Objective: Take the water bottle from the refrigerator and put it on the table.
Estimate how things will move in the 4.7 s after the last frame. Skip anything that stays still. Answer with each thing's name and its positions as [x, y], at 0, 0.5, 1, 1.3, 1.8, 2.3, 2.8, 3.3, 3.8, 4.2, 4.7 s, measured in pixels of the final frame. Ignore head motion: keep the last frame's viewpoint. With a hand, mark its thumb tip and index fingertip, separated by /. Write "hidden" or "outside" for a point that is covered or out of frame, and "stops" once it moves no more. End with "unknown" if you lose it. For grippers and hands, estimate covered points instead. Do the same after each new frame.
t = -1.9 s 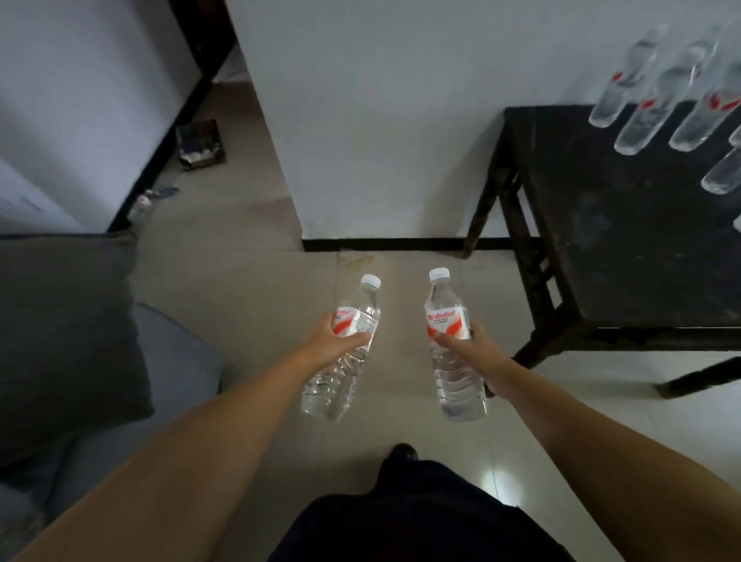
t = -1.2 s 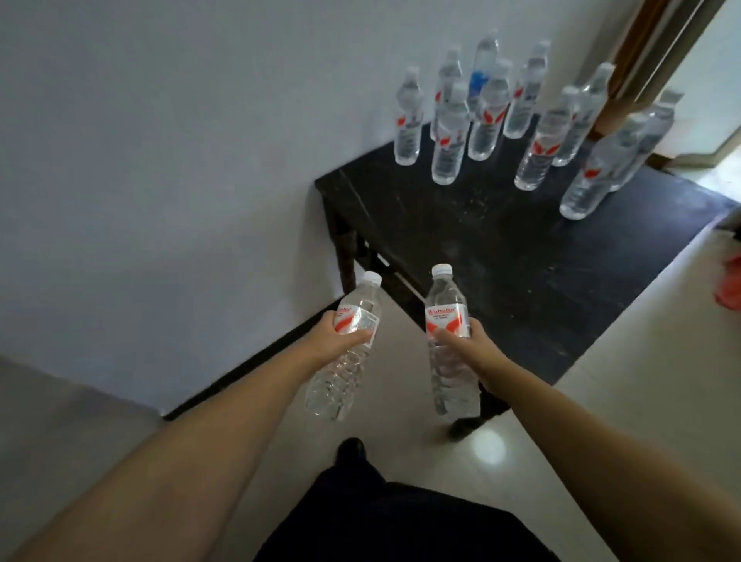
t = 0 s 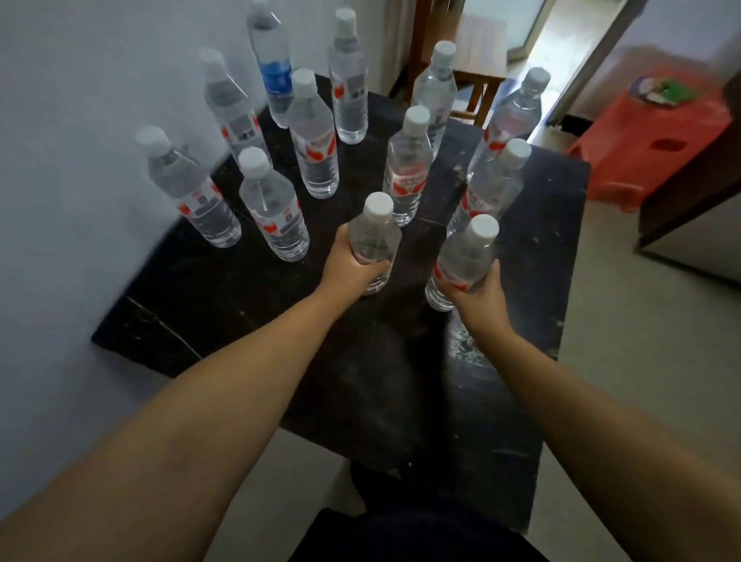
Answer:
clear water bottle with red and white label: [374, 246] [374, 244] [381, 231] [381, 231] [381, 231] hidden hidden hidden hidden hidden hidden
left hand: [389, 265]/[363, 228] [388, 272]/[357, 237] [272, 327]/[249, 309] [193, 430]/[189, 422] outside outside outside outside outside outside outside
right hand: [435, 281]/[470, 252] [440, 286]/[481, 257] [401, 351]/[409, 342] [294, 383]/[294, 383] [204, 546]/[208, 517] outside outside outside outside outside outside

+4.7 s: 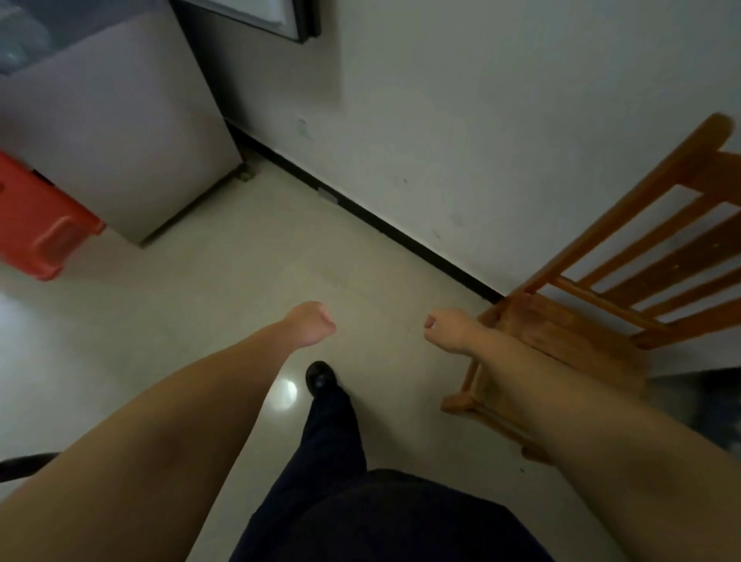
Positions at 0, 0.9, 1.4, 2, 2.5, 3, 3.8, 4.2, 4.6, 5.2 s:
clear water bottle with red and white label: hidden outside outside outside outside outside outside outside outside [226, 46]
clear water bottle with red and white label: hidden [20, 30] [20, 30] [20, 30] [20, 27] [23, 16] outside outside outside [273, 85]
left hand: [330, 326]/[328, 327] [165, 126]/[166, 133] [113, 21]/[115, 29] outside outside outside outside outside outside [229, 17]/[247, 39]
right hand: [427, 332]/[433, 339] [229, 102]/[235, 105] [128, 3]/[131, 14] outside outside/[16, 30] outside/[13, 11] outside outside outside [255, 46]/[292, 62]

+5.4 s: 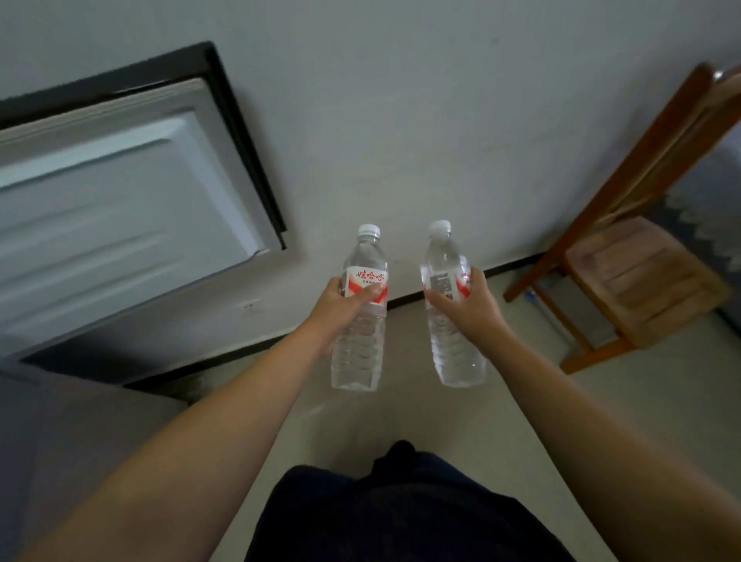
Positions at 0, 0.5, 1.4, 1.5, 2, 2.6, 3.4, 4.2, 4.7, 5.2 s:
clear water bottle with red and white label: [361, 311] [508, 279] [696, 262] [732, 278] outside outside outside hidden hidden hidden
clear water bottle with red and white label: [452, 306] [593, 328] outside outside outside outside hidden hidden hidden hidden
left hand: [382, 282]/[363, 279] [535, 269]/[517, 263] outside/[716, 267] outside outside outside outside unknown
right hand: [422, 288]/[454, 266] [576, 302]/[608, 296] outside outside outside outside unknown

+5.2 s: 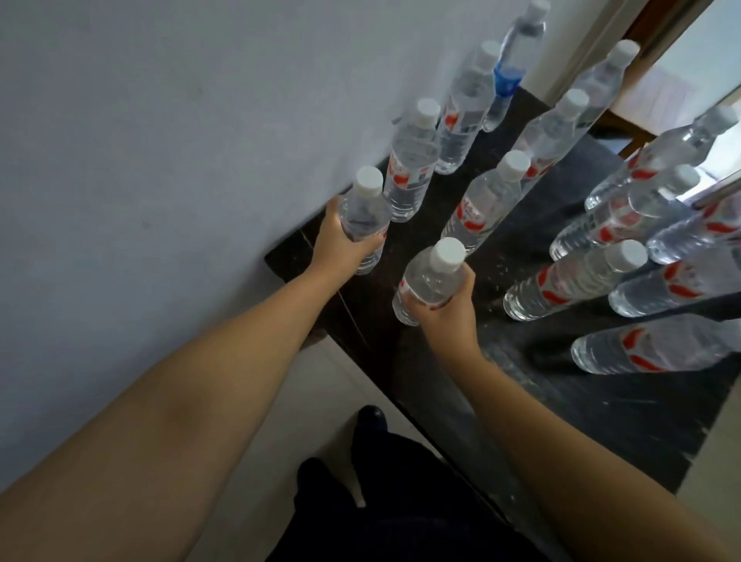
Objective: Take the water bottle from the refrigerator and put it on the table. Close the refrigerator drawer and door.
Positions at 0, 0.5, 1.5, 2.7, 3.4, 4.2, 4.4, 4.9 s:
clear water bottle with red and white label: [365, 220] [364, 225] [354, 254] hidden hidden hidden hidden hidden
clear water bottle with red and white label: [428, 282] [433, 286] [429, 305] hidden hidden hidden hidden hidden
left hand: [387, 234]/[355, 197] [379, 246]/[341, 209] [148, 490]/[148, 482] outside outside outside outside outside
right hand: [402, 293]/[447, 258] [409, 307]/[456, 271] [234, 421]/[248, 410] outside outside outside outside outside

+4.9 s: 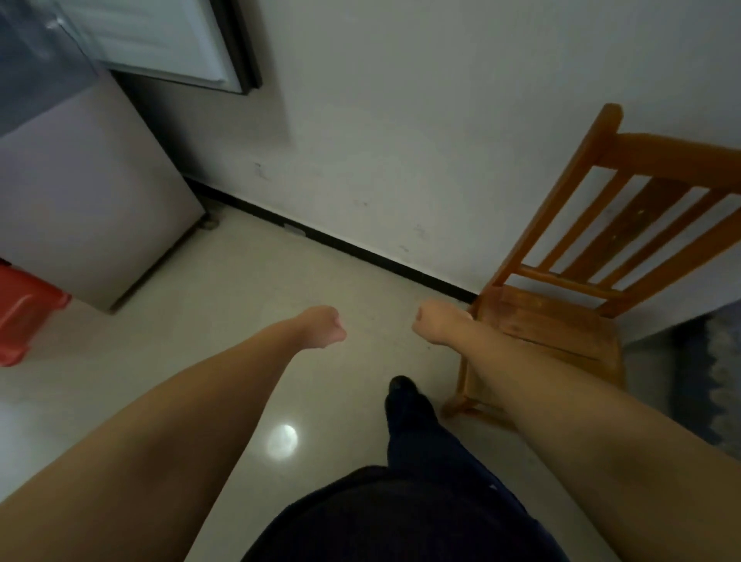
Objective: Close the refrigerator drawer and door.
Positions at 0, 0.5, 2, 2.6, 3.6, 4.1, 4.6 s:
clear plastic refrigerator drawer: [41, 70] [41, 70] [41, 70] outside outside outside outside
refrigerator door with white inner lining: [156, 41] [156, 41] [156, 41] [156, 41] [156, 41] [156, 41] [224, 74]
left hand: [339, 334]/[333, 338] [296, 234]/[298, 241] outside outside outside outside outside
right hand: [420, 321]/[425, 327] [355, 209]/[360, 214] [57, 58]/[58, 67] [15, 33]/[1, 28] [7, 69]/outside [11, 23]/outside outside

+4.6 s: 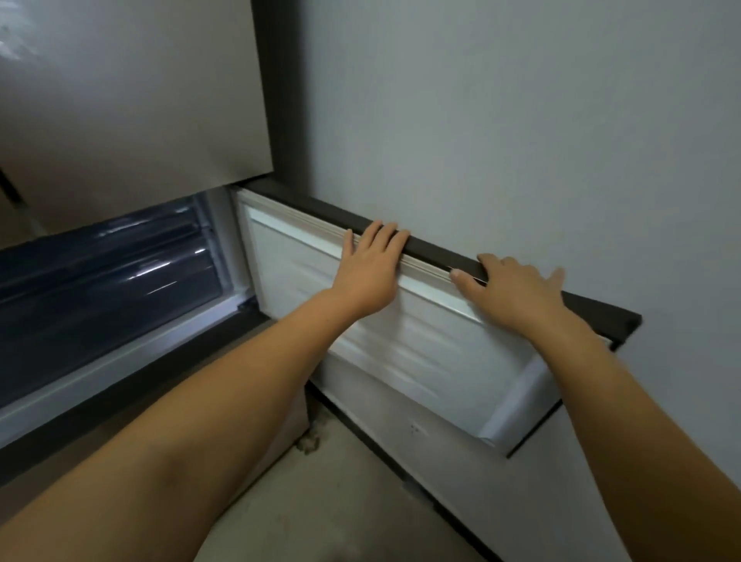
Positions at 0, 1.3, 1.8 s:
refrigerator door with white inner lining: [417, 324] [184, 338] [148, 328]
left hand: [392, 260]/[402, 225] outside outside
right hand: [456, 272]/[477, 258] [93, 399]/[34, 348] [115, 353]/[53, 311]

